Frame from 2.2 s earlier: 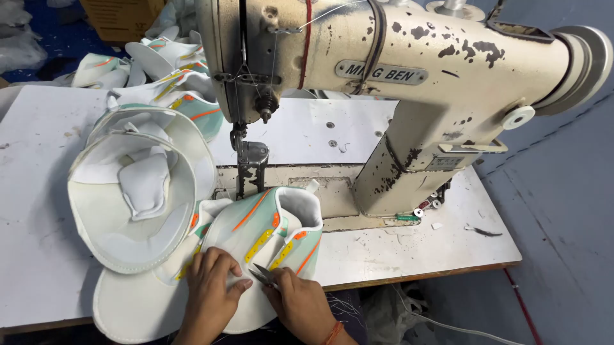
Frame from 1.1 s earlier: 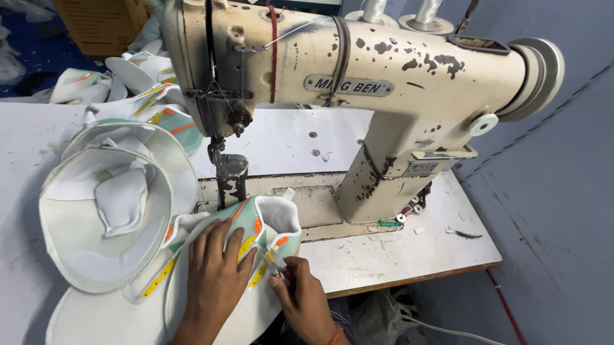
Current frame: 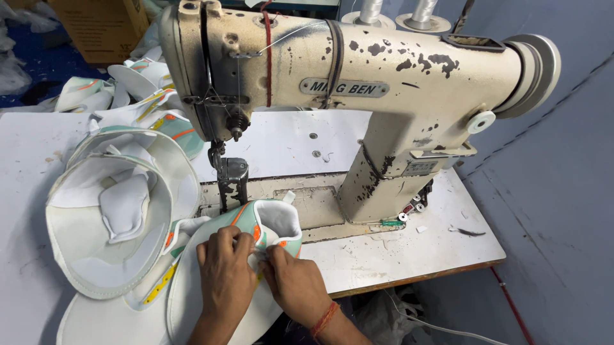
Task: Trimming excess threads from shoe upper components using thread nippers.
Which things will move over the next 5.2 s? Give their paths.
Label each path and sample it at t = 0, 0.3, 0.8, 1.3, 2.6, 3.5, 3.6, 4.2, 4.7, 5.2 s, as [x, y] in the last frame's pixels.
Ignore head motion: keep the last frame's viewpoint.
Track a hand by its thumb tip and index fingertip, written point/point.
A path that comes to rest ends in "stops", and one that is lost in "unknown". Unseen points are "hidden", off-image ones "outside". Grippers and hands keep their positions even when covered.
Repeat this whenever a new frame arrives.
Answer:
red-handled thread nippers: [264, 257] [290, 251] [296, 302] [320, 309] [329, 294] [331, 284] [337, 287] [362, 300] [344, 299] [340, 285]
white and mint shoe upper: [240, 264] [242, 265] [251, 290] [255, 308] [263, 309] [261, 305] [263, 301] [286, 264] [279, 278] [267, 278]
left hand: [246, 259]/[250, 247] [217, 251]/[220, 238] [276, 245]/[276, 241] [291, 270]/[287, 268] [296, 275]/[305, 274] [186, 287]/[174, 275] [209, 296]/[203, 280] [250, 300]/[244, 288] [287, 331]/[299, 314] [308, 308]/[298, 301]
right hand: [262, 268]/[274, 260] [281, 253]/[296, 239] [280, 313]/[294, 292] [312, 318]/[330, 293] [323, 302]/[337, 293] [312, 292]/[321, 286] [314, 294]/[322, 285] [340, 289]/[351, 271] [322, 294]/[328, 284] [322, 283]/[322, 277]

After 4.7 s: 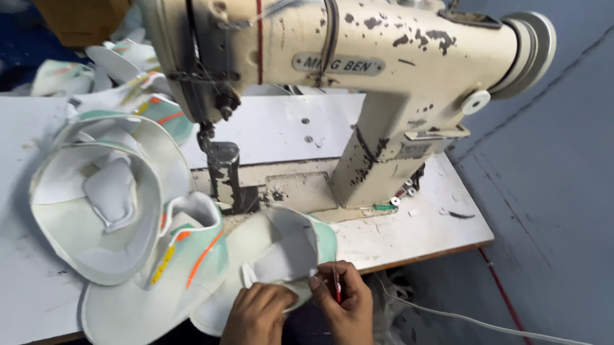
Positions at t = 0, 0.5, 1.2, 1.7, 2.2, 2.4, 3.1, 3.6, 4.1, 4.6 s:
red-handled thread nippers: [337, 286] [332, 272] [304, 311] [302, 309] [331, 286] [322, 285] [315, 275] [310, 288] [312, 293] [326, 278]
white and mint shoe upper: [271, 266] [259, 267] [255, 268] [256, 270] [260, 264] [260, 264] [255, 266] [256, 263] [254, 267] [261, 263]
left hand: [279, 319]/[292, 302] [301, 295]/[290, 289] [286, 287]/[279, 293] [282, 305]/[286, 304] [273, 284]/[273, 275] [300, 284]/[296, 266] [301, 296]/[297, 279] [304, 288]/[300, 259] [283, 278]/[282, 283] [269, 284]/[266, 289]
right hand: [314, 281]/[320, 271] [315, 271]/[314, 264] [299, 323]/[311, 300] [300, 322]/[308, 298] [326, 295]/[329, 280] [319, 296]/[325, 283] [311, 282]/[310, 279] [308, 301]/[307, 287] [306, 305]/[314, 282] [319, 285]/[320, 280]

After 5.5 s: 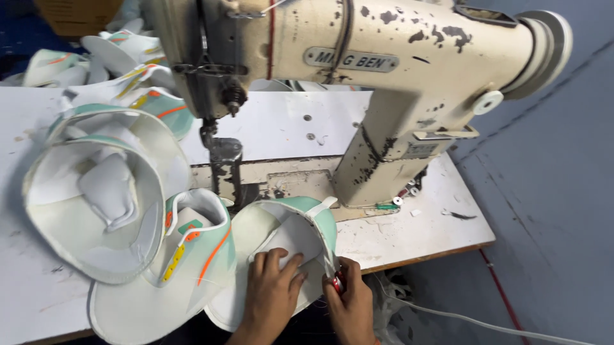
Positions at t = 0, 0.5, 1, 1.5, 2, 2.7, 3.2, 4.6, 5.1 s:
red-handled thread nippers: [335, 277] [345, 278] [284, 285] [284, 287] [279, 284] [276, 274] [269, 272] [324, 275] [319, 275]
white and mint shoe upper: [276, 257] [284, 262] [285, 260] [283, 263] [284, 261] [279, 261] [276, 261] [319, 265] [318, 268]
left hand: [302, 277]/[300, 258] [221, 268]/[216, 263] [253, 284]/[258, 274] [254, 284]/[258, 279] [253, 285]/[257, 280] [248, 271]/[250, 263] [242, 277]/[246, 277] [281, 269]/[280, 256] [278, 241]/[278, 229]
right hand: [327, 278]/[338, 260] [336, 281]/[347, 264] [277, 295]/[291, 277] [280, 299]/[297, 281] [278, 291]/[292, 282] [270, 281]/[286, 268] [272, 286]/[283, 274] [313, 281]/[327, 274] [310, 285]/[323, 278]

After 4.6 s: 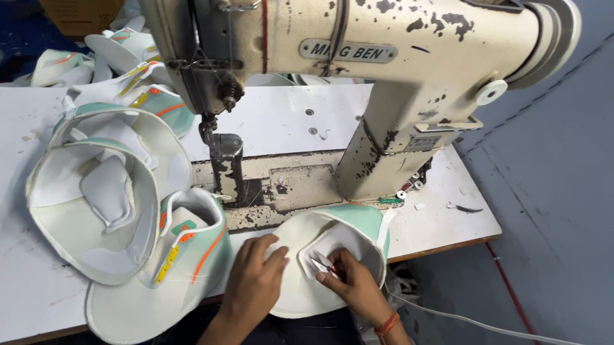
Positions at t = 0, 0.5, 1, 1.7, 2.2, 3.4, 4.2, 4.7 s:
red-handled thread nippers: [329, 268] [323, 268] [327, 272] [327, 272] [391, 264] [376, 279] [386, 264] [341, 324]
white and mint shoe upper: [324, 259] [323, 261] [329, 265] [319, 262] [322, 259] [316, 264] [315, 270] [268, 295]
left hand: [286, 262]/[285, 249] [283, 233]/[284, 222] [305, 224]/[315, 218] [262, 242]/[261, 233] [316, 258]/[314, 234] [298, 266]/[289, 261] [264, 246]/[277, 232] [278, 256]/[265, 198]
right hand: [318, 275]/[332, 268] [315, 278]/[328, 271] [318, 284]/[332, 275] [315, 286]/[330, 272] [376, 257]/[393, 250] [357, 273]/[365, 271] [370, 270]/[368, 262] [328, 330]/[311, 297]

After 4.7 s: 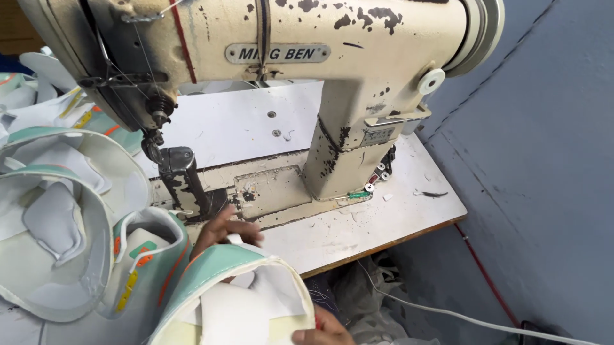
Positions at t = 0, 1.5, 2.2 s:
red-handled thread nippers: [318, 324] [298, 313] [298, 320]
white and mint shoe upper: [238, 305] [227, 319] [224, 321]
left hand: [243, 265]/[225, 207] [237, 277]/[228, 259] [236, 277]/[226, 257]
right hand: [303, 332]/[287, 301] [298, 324]/[304, 317] [290, 330]/[301, 318]

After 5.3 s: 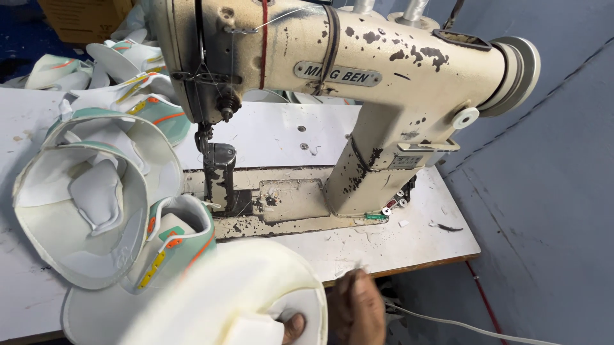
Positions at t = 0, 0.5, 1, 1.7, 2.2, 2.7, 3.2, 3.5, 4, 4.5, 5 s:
red-handled thread nippers: [355, 279] [321, 278] [303, 289] [363, 272] [305, 266] [266, 283] [273, 287] [269, 289] [231, 281] [227, 280] [232, 268]
white and mint shoe upper: [153, 266] [153, 266] [153, 266] [263, 280] [256, 264] [240, 264] [238, 265] [240, 259] [244, 252] [244, 256] [235, 259]
right hand: [355, 281]/[341, 286] [323, 284]/[319, 291] [304, 294]/[299, 298] [356, 282]/[352, 279] [294, 266]/[303, 259] [265, 292]/[275, 276] [267, 296]/[277, 280] [263, 304]/[274, 282] [229, 295]/[245, 283] [230, 294]/[243, 285] [224, 283]/[239, 263]

